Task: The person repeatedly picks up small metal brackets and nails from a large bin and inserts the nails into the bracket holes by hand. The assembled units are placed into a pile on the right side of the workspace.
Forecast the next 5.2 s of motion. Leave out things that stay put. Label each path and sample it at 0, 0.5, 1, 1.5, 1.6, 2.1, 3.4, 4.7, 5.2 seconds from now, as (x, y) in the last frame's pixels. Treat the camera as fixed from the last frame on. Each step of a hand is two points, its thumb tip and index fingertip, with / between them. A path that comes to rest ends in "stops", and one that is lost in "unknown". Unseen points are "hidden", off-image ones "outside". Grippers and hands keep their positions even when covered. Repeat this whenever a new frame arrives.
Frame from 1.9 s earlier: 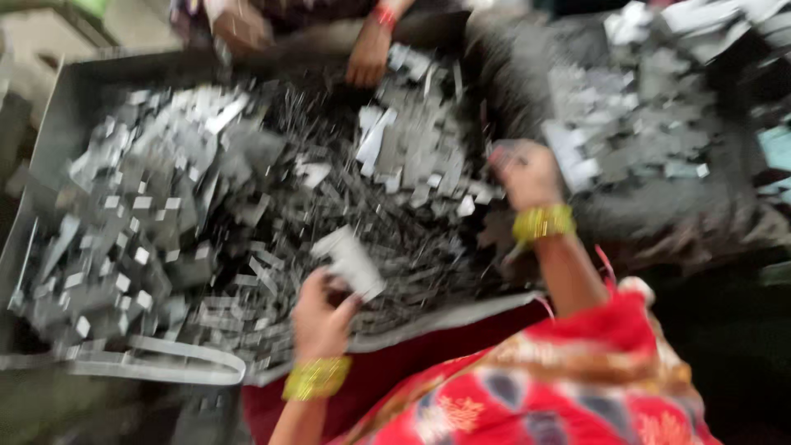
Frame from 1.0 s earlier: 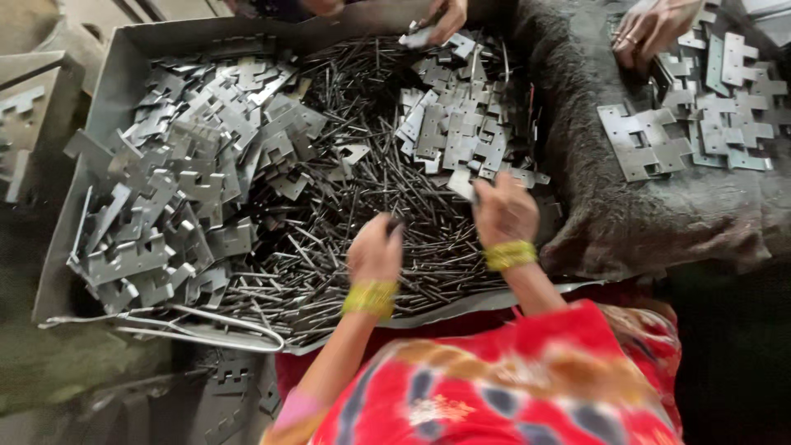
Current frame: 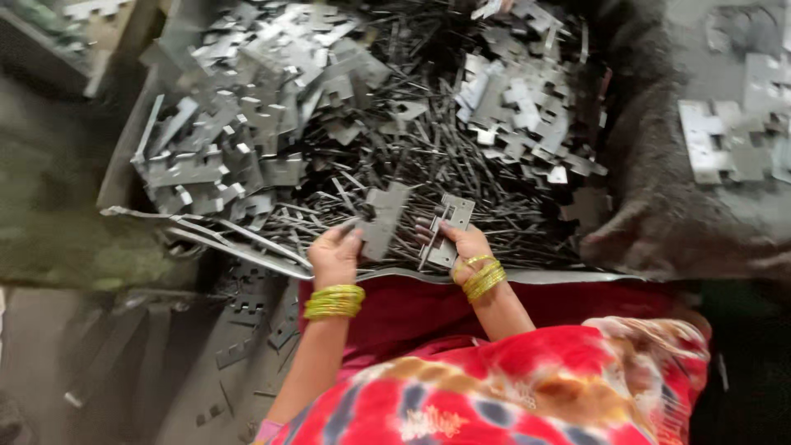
steel hinge leaf: (450, 230) (420, 214) (426, 210) (745, 103) (713, 135) stops
steel hinge leaf: (384, 220) (410, 211) (436, 204) outside (758, 151) stops
steel hinge leaf: hidden hidden hidden hidden (341, 150) (501, 195) (573, 182) (452, 174) (447, 181)
steel hinge leaf: hidden hidden hidden hidden hidden hidden (523, 72) (287, 228) (368, 214)
steel nail: (431, 241) (398, 215) hidden hidden hidden hidden hidden hidden hidden
left hand: (364, 226)/(364, 214) (401, 238)/(397, 224) (306, 176)/(305, 175) (311, 176)/(308, 162) (318, 174)/(312, 154) (438, 254)/(431, 235) (506, 106)/(507, 109) (283, 235)/(277, 228) (358, 220)/(357, 212)
right hand: (444, 216)/(434, 212) (406, 209)/(407, 203) (440, 224)/(447, 207) (746, 112)/outside (735, 99)/(786, 100) (499, 185)/(491, 176) (550, 189)/(551, 193) (447, 193)/(461, 194) (448, 198)/(450, 198)

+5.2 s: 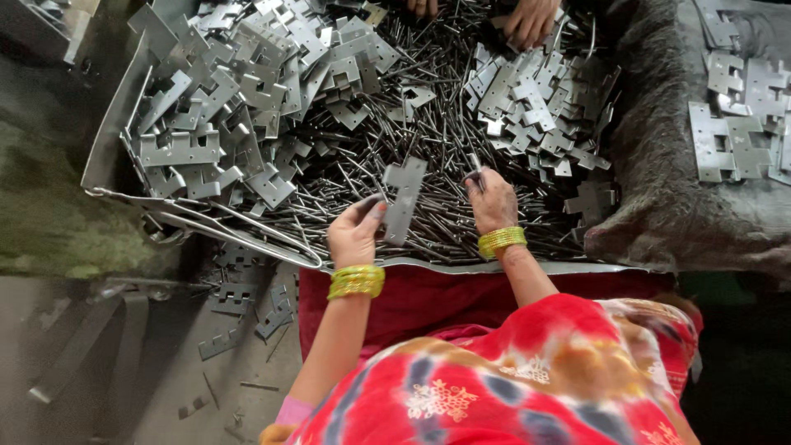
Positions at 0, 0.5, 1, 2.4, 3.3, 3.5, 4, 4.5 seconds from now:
steel hinge leaf: (476, 171) (490, 183) (476, 210) (752, 162) stops
steel hinge leaf: (402, 200) (405, 199) (455, 200) outside stops
steel hinge leaf: hidden hidden hidden (435, 185) (377, 203) stops
steel hinge leaf: hidden hidden hidden hidden (576, 162) (673, 228) (687, 239) (592, 233)
steel nail: hidden (478, 193) (454, 198) hidden hidden hidden hidden hidden
steel nail: hidden hidden hidden hidden hidden (624, 214) (617, 241) (538, 223)
left hand: (379, 205)/(376, 197) (387, 204)/(385, 196) (451, 221)/(444, 210) (430, 191)/(424, 173) (488, 207)/(485, 200) (570, 161)/(568, 160) (602, 168)/(598, 166) (506, 183)/(507, 174)
right hand: (467, 188)/(468, 188) (483, 190)/(480, 190) (474, 180)/(453, 182) (585, 162)/(565, 165) (537, 180)/(541, 180) (615, 214)/(608, 213) (639, 230)/(623, 224) (577, 208)/(552, 206)

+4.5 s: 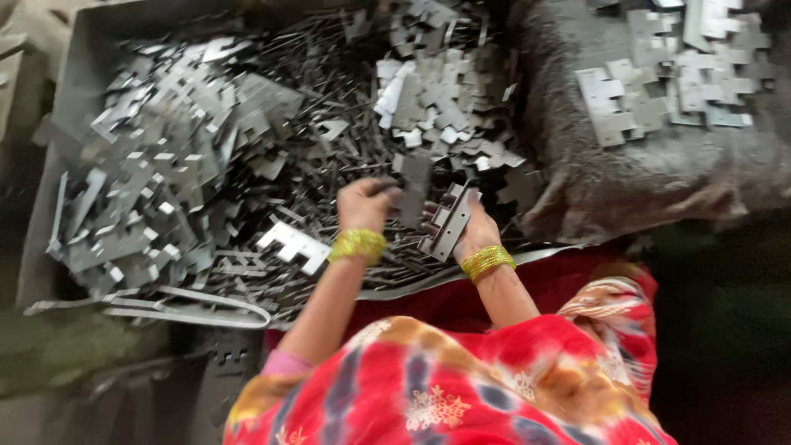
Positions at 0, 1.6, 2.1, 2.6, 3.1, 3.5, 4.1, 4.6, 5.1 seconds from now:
steel hinge leaf: (294, 246) (393, 215) (443, 200) (531, 205) (438, 218) (297, 263) (283, 266) (575, 64) (596, 120)
steel hinge leaf: (450, 222) (603, 105) (603, 105) (603, 105) (603, 105) (603, 105) hidden hidden hidden
steel hinge leaf: (413, 185) (642, 95) (642, 95) (642, 95) (642, 95) hidden hidden hidden hidden
steel hinge leaf: hidden (490, 151) (490, 151) (512, 159) (329, 226) (293, 269) (294, 252) (603, 62) (638, 114)
steel hinge leaf: hidden hidden hidden hidden hidden hidden hidden (256, 207) (430, 221)
steel nail: hidden hidden hidden hidden (435, 222) (326, 233) hidden hidden hidden
left hand: (397, 192)/(397, 183) (384, 258)/(366, 244) (362, 250)/(355, 244) (497, 162)/(500, 161) (318, 216)/(318, 211) (315, 245)/(289, 238) (285, 226)/(275, 228) (242, 239)/(233, 237) (416, 260)/(416, 256)
right hand: (474, 193)/(454, 198) (418, 204)/(402, 202) (452, 198)/(456, 199) (545, 227)/(546, 220) (437, 199)/(428, 199) (340, 224)/(332, 229) (352, 254)/(352, 243) (575, 79)/(606, 73) (465, 195)/(450, 205)

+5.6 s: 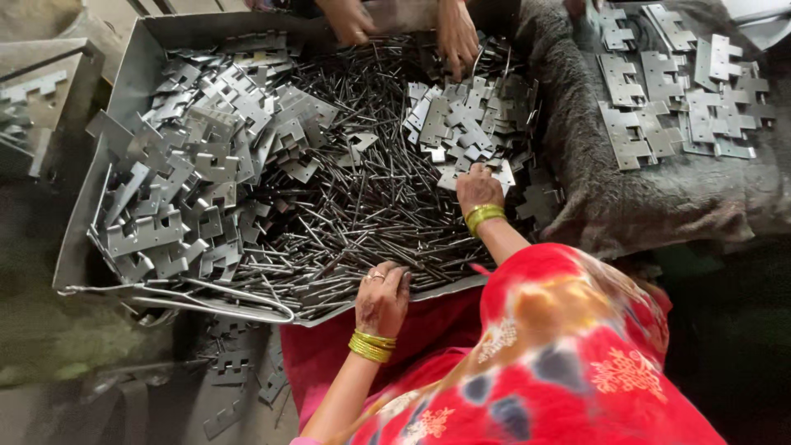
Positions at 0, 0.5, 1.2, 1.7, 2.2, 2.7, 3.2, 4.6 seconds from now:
steel hinge leaf: (476, 176) (637, 210) (451, 259) (378, 229) (397, 250) (565, 147) (627, 151) (627, 151)
steel hinge leaf: hidden (508, 161) (440, 250) (359, 240) (400, 237) (583, 141) (665, 144) (665, 144)
steel hinge leaf: hidden hidden hidden hidden hidden hidden (396, 235) (522, 214)
steel nail: hidden (613, 216) (435, 273) (367, 233) hidden hidden hidden hidden
left hand: (407, 272)/(403, 268) (503, 190)/(504, 179) (443, 221)/(445, 210) (372, 257)/(372, 250) (234, 222)/(211, 216) (186, 213)/(180, 221) (369, 232)/(374, 226) (379, 261)/(378, 258)
right hand: (468, 181)/(470, 183) (633, 200)/(625, 196) (465, 214)/(434, 223) (382, 216)/(376, 213) (414, 256)/(412, 247) (565, 160)/(580, 150) (505, 175)/(511, 146) (524, 190)/(514, 187)

